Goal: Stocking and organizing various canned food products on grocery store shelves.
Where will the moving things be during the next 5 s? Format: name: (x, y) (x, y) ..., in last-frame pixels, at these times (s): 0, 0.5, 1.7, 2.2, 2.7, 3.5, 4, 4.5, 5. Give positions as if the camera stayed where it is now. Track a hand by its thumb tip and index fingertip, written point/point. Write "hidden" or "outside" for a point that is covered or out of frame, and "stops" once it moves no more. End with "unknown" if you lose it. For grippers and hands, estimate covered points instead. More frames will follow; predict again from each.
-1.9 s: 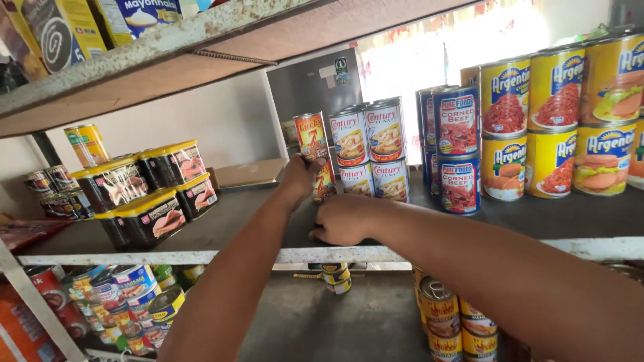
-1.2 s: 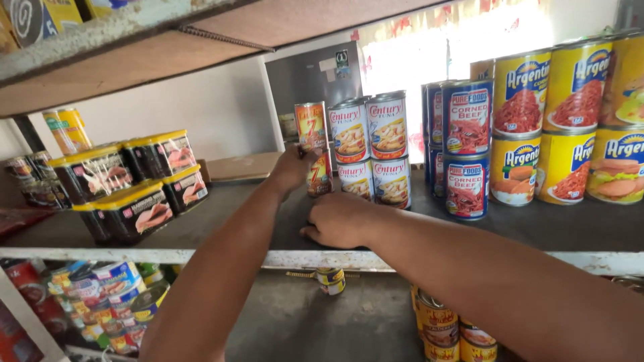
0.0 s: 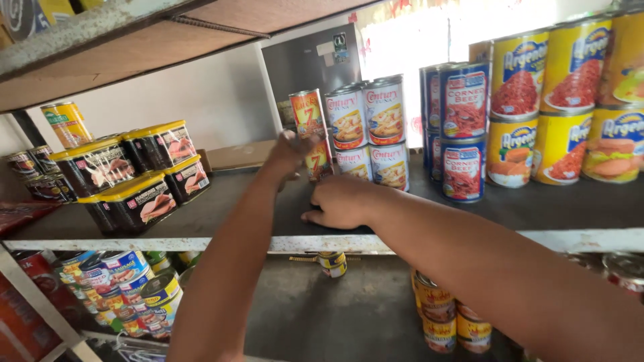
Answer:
orange Lucky 7 can: hidden hidden outside outside outside outside (497, 178) (354, 111) (324, 121)
orange Lucky 7 can: hidden hidden outside outside outside outside (492, 311) (362, 205) (336, 193)
left hand: (318, 142)/(311, 150) (318, 195)/(317, 189) outside outside outside outside (510, 284)/(440, 211) (366, 184)/(320, 142) (333, 175)/(308, 139)
right hand: (305, 220)/(327, 214) (411, 256)/(408, 245) outside outside outside outside (489, 273)/(491, 158) (346, 176)/(357, 102) (315, 171)/(329, 120)

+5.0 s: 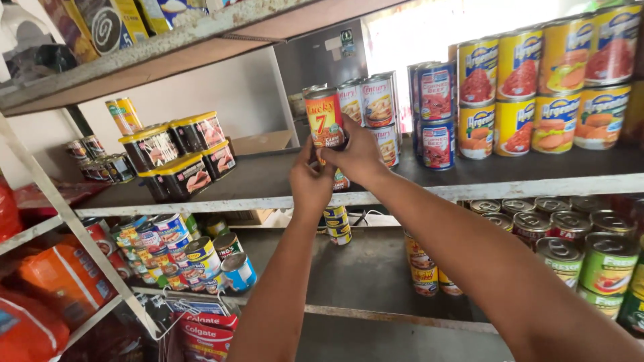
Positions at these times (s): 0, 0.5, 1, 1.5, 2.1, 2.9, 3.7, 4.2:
orange Lucky 7 can: (335, 170) (331, 171) (329, 173) (328, 171) (328, 170) (326, 167) (323, 157) (325, 156)
left hand: (333, 157)/(315, 132) (332, 159)/(317, 134) (329, 159)/(309, 135) (322, 150)/(316, 134) (325, 149)/(310, 140) (324, 144)/(316, 139) (325, 137)/(311, 136) (324, 137)/(310, 134)
right hand: (320, 153)/(329, 118) (318, 149)/(326, 129) (323, 154)/(329, 132) (328, 151)/(335, 127) (337, 157)/(345, 152) (326, 176)/(337, 168) (330, 184)/(335, 176) (332, 185)/(332, 165)

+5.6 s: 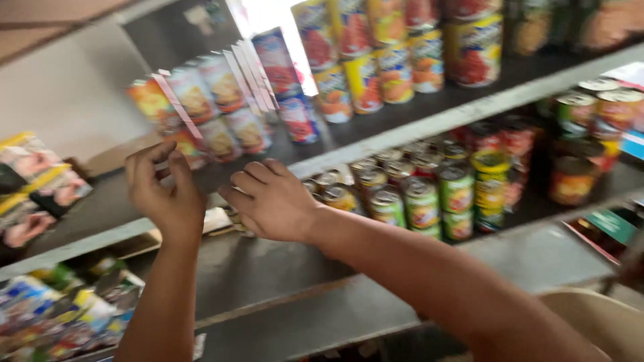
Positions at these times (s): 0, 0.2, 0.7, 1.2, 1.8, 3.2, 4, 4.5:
short orange Lucky 7 can: (572, 180) (572, 180) (572, 180) (589, 174) (612, 160) (183, 150) (175, 160) (167, 160)
left hand: (172, 152)/(171, 145) (293, 179)/(292, 173) (592, 220)/(594, 193) (574, 210)/(549, 181) (602, 188)/(589, 154) (204, 162)/(177, 154) (199, 168)/(153, 161) (191, 170)/(118, 156)
right hand: (245, 212)/(231, 193) (342, 211)/(325, 182) (587, 180)/(593, 156) (583, 189)/(622, 151) (602, 178)/(641, 144) (196, 163)/(199, 128) (221, 186)/(201, 164) (225, 189)/(210, 179)

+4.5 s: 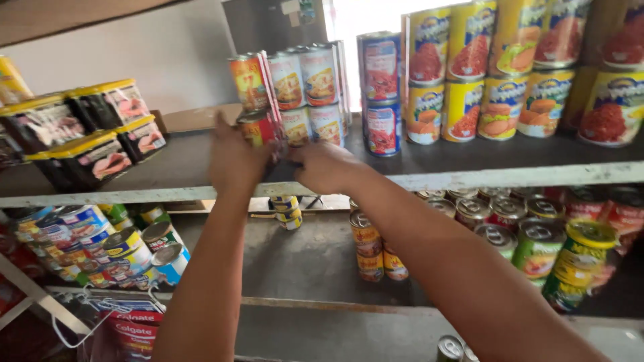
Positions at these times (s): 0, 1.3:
short orange Lucky 7 can: (258, 131) (367, 160)
left hand: (273, 145)/(216, 115) (582, 291)/(584, 262)
right hand: (299, 172)/(286, 159) (596, 289)/(605, 255)

